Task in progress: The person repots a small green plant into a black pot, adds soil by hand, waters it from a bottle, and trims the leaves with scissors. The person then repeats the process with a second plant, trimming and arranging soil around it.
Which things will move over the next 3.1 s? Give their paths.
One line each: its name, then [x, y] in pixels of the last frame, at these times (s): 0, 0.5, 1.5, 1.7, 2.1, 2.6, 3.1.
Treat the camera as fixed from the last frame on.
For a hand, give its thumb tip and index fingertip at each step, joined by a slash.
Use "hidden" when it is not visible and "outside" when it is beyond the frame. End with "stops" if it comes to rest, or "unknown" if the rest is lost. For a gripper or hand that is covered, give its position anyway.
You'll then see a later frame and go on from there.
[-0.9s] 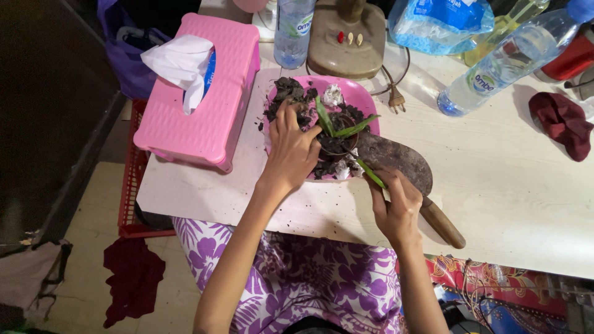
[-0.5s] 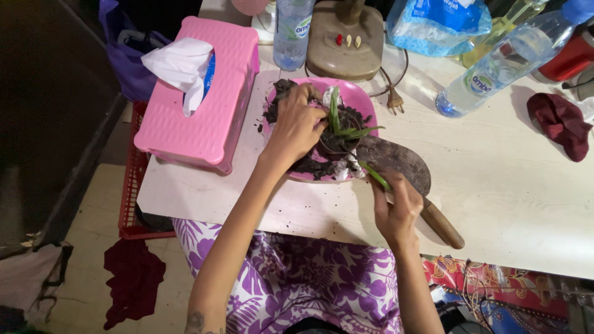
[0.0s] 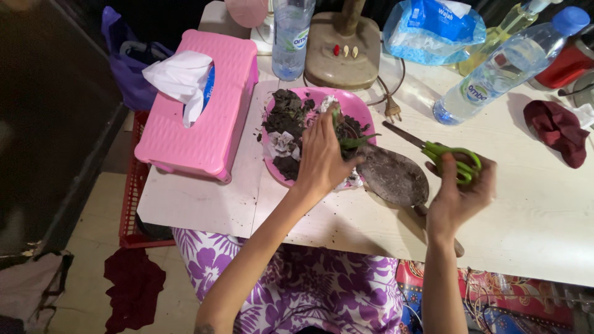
green-handled scissors: [434, 152] [395, 154] [372, 159] [374, 157] [377, 157] [374, 159] [384, 147]
small black pot with green plant: [345, 144] [339, 157] stops
left hand: [366, 161]/[332, 102] [339, 182]/[333, 151] [336, 181]/[329, 158] stops
right hand: [448, 157]/[458, 155] [411, 154]/[420, 152] [382, 154]/[392, 163] [389, 151]/[394, 158] [396, 154]/[398, 160] [391, 155]/[393, 160] [396, 145]/[402, 147]

